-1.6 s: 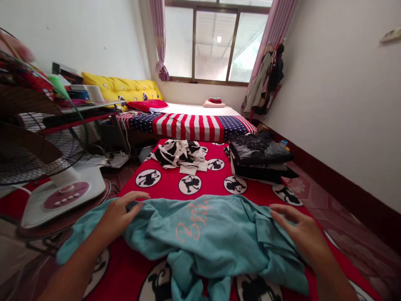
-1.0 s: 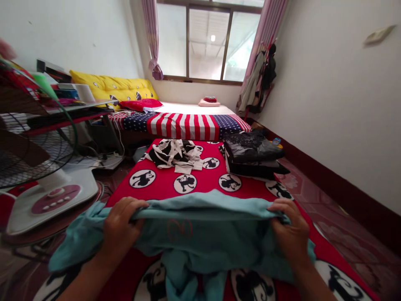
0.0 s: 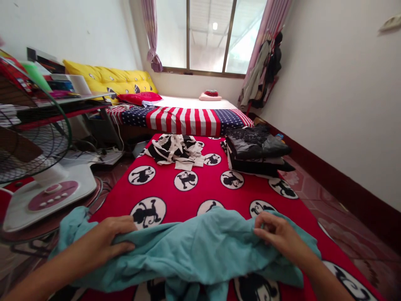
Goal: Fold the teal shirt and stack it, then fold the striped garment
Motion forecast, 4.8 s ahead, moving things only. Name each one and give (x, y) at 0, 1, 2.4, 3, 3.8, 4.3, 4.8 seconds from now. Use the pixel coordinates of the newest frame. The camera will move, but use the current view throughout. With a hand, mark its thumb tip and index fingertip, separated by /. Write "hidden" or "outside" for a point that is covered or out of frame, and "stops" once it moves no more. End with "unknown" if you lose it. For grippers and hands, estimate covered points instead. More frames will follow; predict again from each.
teal long-sleeved hooded shirt: (200, 244) (194, 242) (193, 203) stops
left hand: (134, 241)/(133, 242) (144, 261)/(161, 232) unknown
right hand: (256, 229)/(258, 231) (238, 257)/(223, 222) (253, 210)/(254, 199) (244, 209)/(241, 197) (239, 214)/(235, 204) stops

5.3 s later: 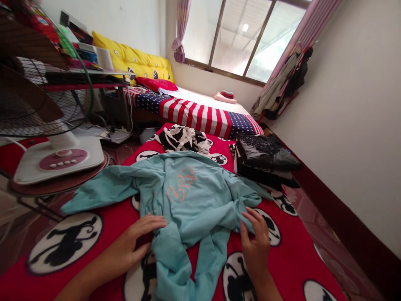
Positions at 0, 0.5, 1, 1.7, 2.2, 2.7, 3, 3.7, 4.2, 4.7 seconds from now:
teal long-sleeved hooded shirt: (191, 196) (191, 194) (190, 186) (192, 188) (199, 199) (207, 211) (203, 214) (197, 222) (199, 226) (192, 219)
left hand: (149, 241)/(166, 225) (161, 284)/(183, 281) (113, 188)/(105, 177) (161, 211)/(168, 214) (179, 226)/(184, 193) (179, 237)/(191, 232) (148, 216)/(152, 217) (182, 219)/(190, 207) (183, 203)/(189, 198) (176, 176)/(177, 175)
right hand: (242, 223)/(241, 214) outside/(201, 261) (233, 237)/(231, 222) (229, 230)/(226, 230) unknown

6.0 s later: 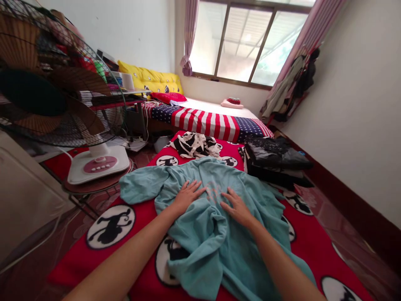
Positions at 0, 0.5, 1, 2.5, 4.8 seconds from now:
left hand: (201, 199)/(206, 191) (179, 240)/(172, 238) unknown
right hand: (221, 201)/(221, 193) (212, 254)/(216, 217) (160, 263)/(158, 230) (282, 211)/(289, 208) (263, 262)/(255, 258)

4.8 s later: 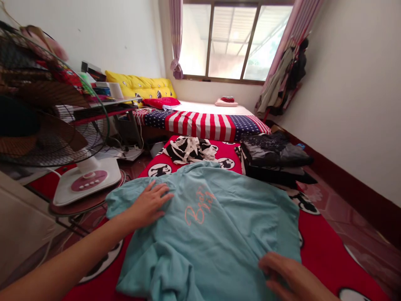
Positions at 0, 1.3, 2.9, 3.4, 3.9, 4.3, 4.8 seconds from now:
teal long-sleeved hooded shirt: (210, 222) (205, 220) (215, 216) (215, 214) (212, 213) (208, 212) (212, 219)
left hand: (161, 208)/(173, 200) (180, 171)/(178, 171) (198, 202)/(193, 185) (204, 211)/(200, 191) (205, 211)/(201, 192) (209, 219)/(209, 193) (210, 220)/(209, 198)
right hand: (269, 278)/(260, 275) (236, 168)/(236, 166) (266, 193)/(272, 190) (279, 190)/(288, 190) (226, 175)/(227, 168) (221, 164)/(221, 164) (211, 192)/(215, 178)

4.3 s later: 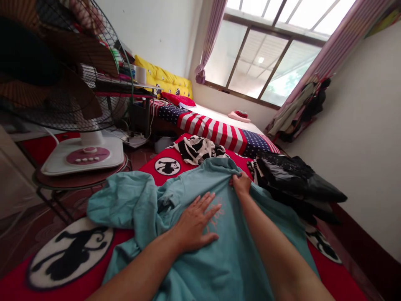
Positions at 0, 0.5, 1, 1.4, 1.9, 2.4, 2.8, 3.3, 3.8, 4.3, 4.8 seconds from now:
teal long-sleeved hooded shirt: (213, 227) (217, 237) (218, 237) (213, 233) (210, 234) (213, 236) (214, 239) (214, 243) (213, 241) (220, 252) (219, 219)
left hand: (216, 238)/(222, 205) (218, 239)/(220, 212) (211, 227)/(214, 213) (179, 184)/(174, 176) (185, 171)/(183, 164) (202, 225)/(208, 208) (147, 256)/(159, 254) outside/(179, 288) outside outside (198, 209)/(195, 202)
right hand: (234, 176)/(233, 176) (220, 204)/(226, 189) (247, 221)/(253, 211) (247, 222)/(253, 212) (247, 222)/(253, 212) (248, 222)/(253, 212) (248, 223)/(253, 213) (246, 230)/(251, 217) outside outside (307, 262)/(308, 262)

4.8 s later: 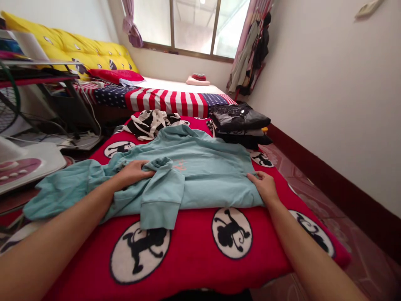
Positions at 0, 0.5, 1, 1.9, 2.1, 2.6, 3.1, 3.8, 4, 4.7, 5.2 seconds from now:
left hand: (158, 172)/(157, 169) (158, 171)/(156, 167) (119, 225)/(126, 215) (122, 207)/(119, 193) (125, 201)/(122, 199) (132, 169)/(135, 160) (130, 176)/(137, 161) (129, 182)/(145, 176) (130, 180)/(142, 170) (124, 181)/(131, 180) (125, 181)/(132, 180)
right hand: (246, 172)/(250, 173) (254, 174)/(256, 173) (263, 209)/(264, 202) (172, 224)/(168, 193) (170, 217)/(165, 210) (179, 107)/(182, 108) unknown

